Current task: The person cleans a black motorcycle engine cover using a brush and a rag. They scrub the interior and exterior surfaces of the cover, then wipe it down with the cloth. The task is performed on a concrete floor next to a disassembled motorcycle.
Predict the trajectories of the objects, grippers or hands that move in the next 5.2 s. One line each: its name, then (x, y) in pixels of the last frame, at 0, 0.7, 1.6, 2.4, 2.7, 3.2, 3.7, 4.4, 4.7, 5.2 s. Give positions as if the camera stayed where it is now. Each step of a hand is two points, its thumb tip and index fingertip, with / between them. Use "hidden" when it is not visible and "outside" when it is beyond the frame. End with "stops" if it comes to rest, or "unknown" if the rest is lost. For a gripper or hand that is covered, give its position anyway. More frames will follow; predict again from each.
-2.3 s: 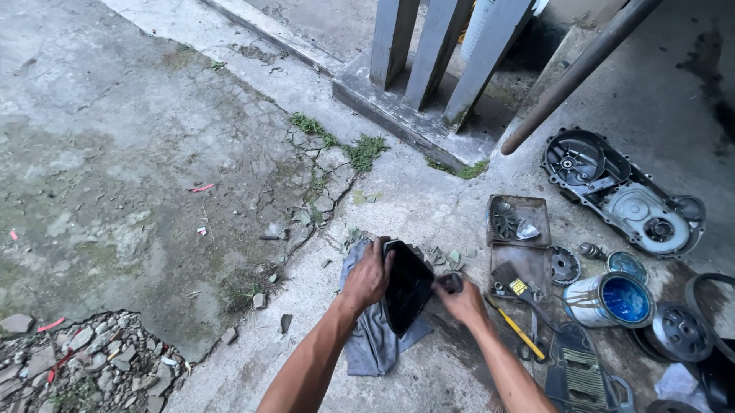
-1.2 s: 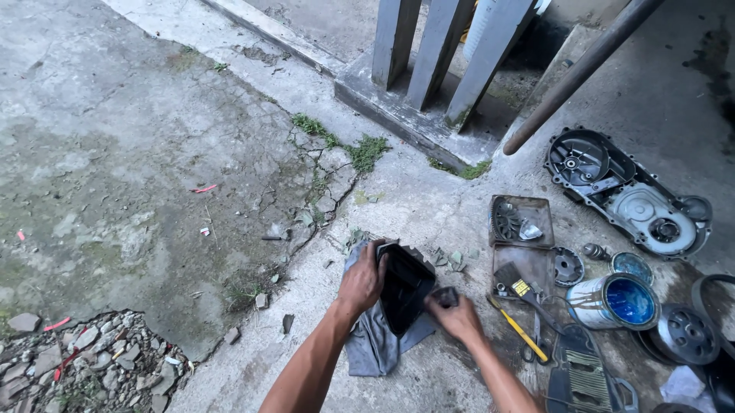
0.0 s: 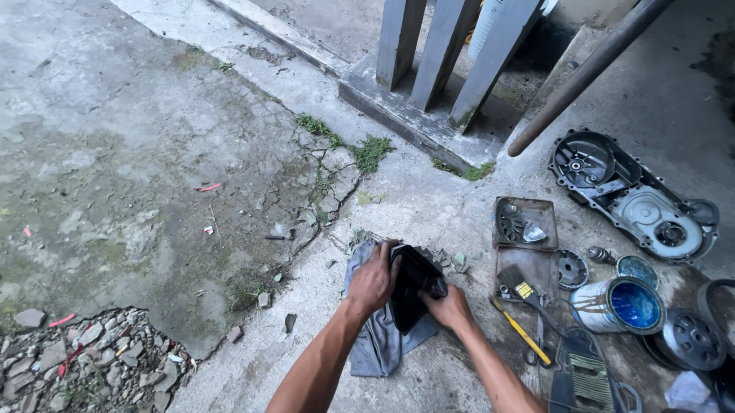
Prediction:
small dark-handled brush: (432, 288) (433, 286) (426, 305) (439, 302) (444, 307) (433, 310) (433, 303) (443, 304) (438, 313) (436, 300)
right hand: (419, 296)/(429, 300) (421, 289)/(432, 294) (443, 313)/(422, 293) (436, 309)/(436, 299) (439, 311)/(444, 296) (430, 318)/(434, 313) (430, 313)/(435, 303) (441, 315)/(444, 302) (433, 320)/(439, 314) (433, 308)/(436, 302)

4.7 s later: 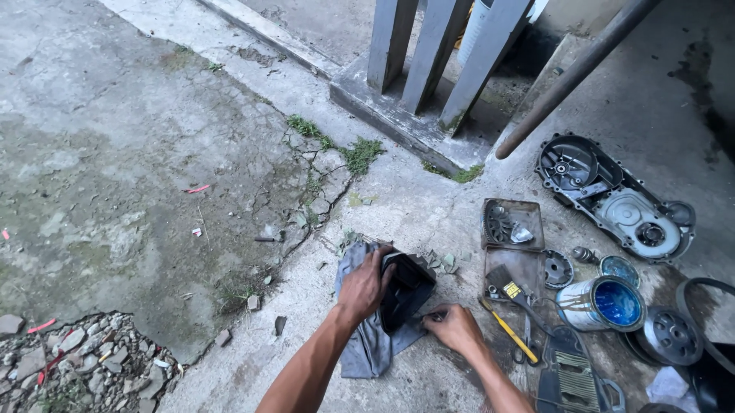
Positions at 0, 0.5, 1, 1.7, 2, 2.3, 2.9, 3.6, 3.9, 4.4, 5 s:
black plastic engine cover: (404, 291) (404, 292) (403, 290) (406, 293) (408, 294) (408, 295) (406, 292) (394, 279) (385, 276) (388, 279) (390, 280)
small dark-handled brush: (431, 315) (428, 302) (433, 301) (423, 317) (422, 310) (419, 309) (423, 306) (442, 283) (437, 293) (433, 297) (430, 304)
left hand: (393, 265)/(387, 249) (393, 266)/(386, 249) (393, 266)/(387, 250) (395, 267)/(389, 252) (395, 270)/(388, 253) (395, 270)/(388, 254) (391, 268)/(384, 252) (359, 273)/(357, 260) (346, 283)/(337, 271) (347, 291)/(339, 275) (347, 294)/(339, 272)
right hand: (426, 322)/(432, 316) (425, 310)/(428, 304) (434, 306)/(440, 297) (420, 325)/(422, 316) (420, 316)/(424, 306) (413, 315)/(423, 311) (421, 313)/(424, 303) (437, 284)/(445, 271) (434, 292)/(440, 280) (416, 293)/(439, 312) (424, 308)/(432, 302)

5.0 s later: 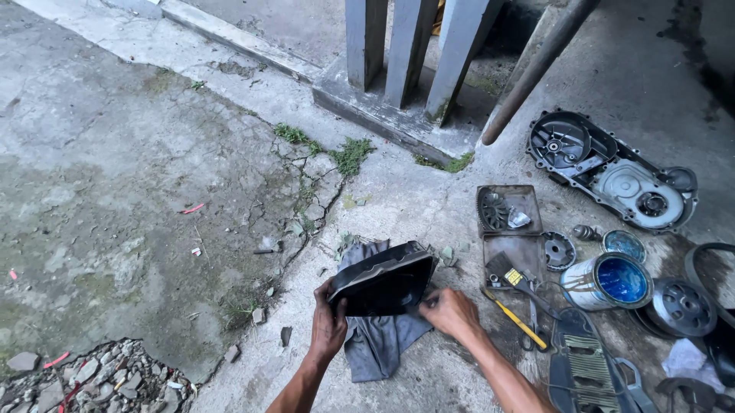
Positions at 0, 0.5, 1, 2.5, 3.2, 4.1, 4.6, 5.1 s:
black plastic engine cover: (384, 282) (363, 308) (371, 318) (380, 310) (282, 269) (338, 258) (390, 284) (398, 283)
small dark-handled brush: (427, 302) (413, 309) (419, 308) (430, 292) (447, 293) (456, 290) (450, 294) (447, 287)
left hand: (342, 302)/(332, 281) (337, 332)/(326, 308) (366, 297)/(355, 293) (386, 309)/(368, 280) (288, 291)/(277, 265) (311, 272)/(301, 250) (361, 298)/(368, 289) (355, 284)/(341, 277)
right hand: (421, 306)/(430, 299) (416, 315)/(421, 301) (419, 315)/(422, 307) (429, 297)/(429, 292) (450, 294)/(452, 290) (463, 296)/(458, 291) (443, 308)/(452, 296) (442, 297)/(449, 282)

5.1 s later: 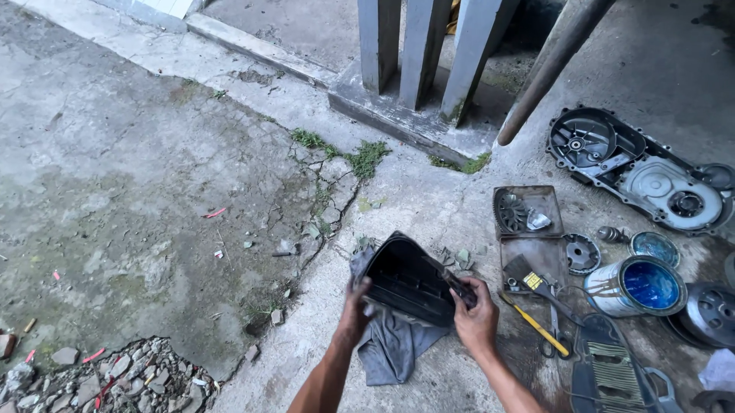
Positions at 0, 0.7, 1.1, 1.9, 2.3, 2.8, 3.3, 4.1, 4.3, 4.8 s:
black plastic engine cover: (410, 281) (415, 292) (411, 294) (416, 296) (413, 298) (413, 300) (415, 300) (427, 299) stops
small dark-handled brush: (459, 287) (485, 264) (459, 278) (452, 267) (450, 265) (451, 267) (442, 277) (452, 269) (450, 263) (440, 258)
left hand: (367, 282)/(355, 274) (376, 265)/(378, 271) (374, 277)/(374, 273) (378, 298)/(381, 304) (377, 296)/(379, 307) (377, 298)/(378, 308) (380, 296)/(381, 305) (433, 330)/(386, 280) (429, 344)/(387, 284) (426, 343)/(386, 284)
right hand: (454, 297)/(461, 281) (477, 277)/(483, 275) (457, 285)/(459, 274) (450, 274)/(453, 262) (446, 272)/(448, 258) (446, 274)/(449, 259) (443, 285)/(442, 269) (454, 276)/(456, 263) (442, 268)/(448, 257) (435, 261)/(438, 250)

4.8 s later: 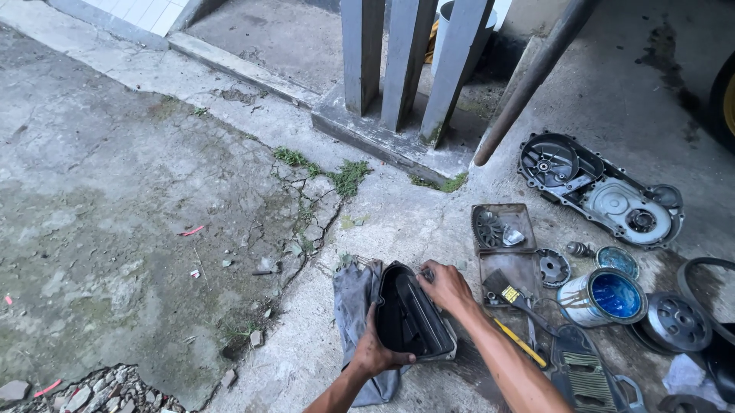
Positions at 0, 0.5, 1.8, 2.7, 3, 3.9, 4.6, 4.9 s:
small dark-handled brush: (425, 274) (424, 278) (419, 283) (418, 284) (423, 284) (427, 286) (427, 293) (427, 297)
right hand: (420, 277)/(422, 267) (419, 280)/(422, 267) (417, 286)/(417, 277) (414, 285)/(416, 277) (419, 287)/(419, 277) (422, 289)/(423, 279) (425, 298)/(425, 287) (423, 302)/(424, 288)

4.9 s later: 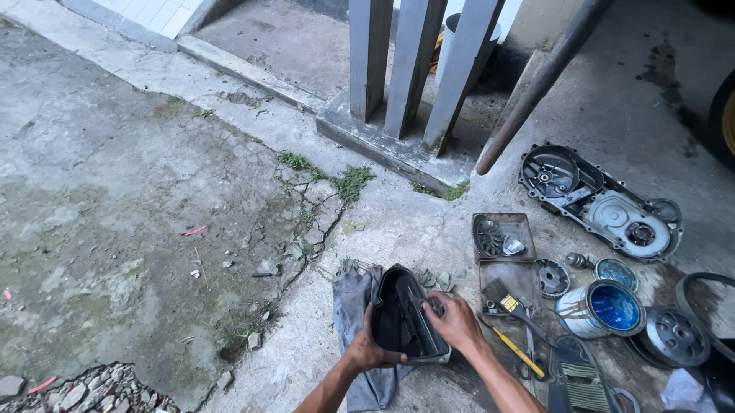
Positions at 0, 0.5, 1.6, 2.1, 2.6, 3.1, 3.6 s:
small dark-handled brush: (428, 303) (420, 304) (408, 304) (409, 301) (405, 306) (419, 297) (434, 310)
left hand: (403, 361)/(369, 302) (396, 356)/(367, 299) (389, 354)/(361, 302) (392, 362)/(375, 300) (394, 359)/(365, 297) (397, 361)/(372, 297) (406, 359)/(380, 291)
right hand: (424, 307)/(425, 294) (417, 308)/(420, 293) (411, 315)/(409, 301) (413, 311)/(413, 295) (406, 320)/(405, 303) (420, 303)/(419, 287) (431, 314)/(435, 296)

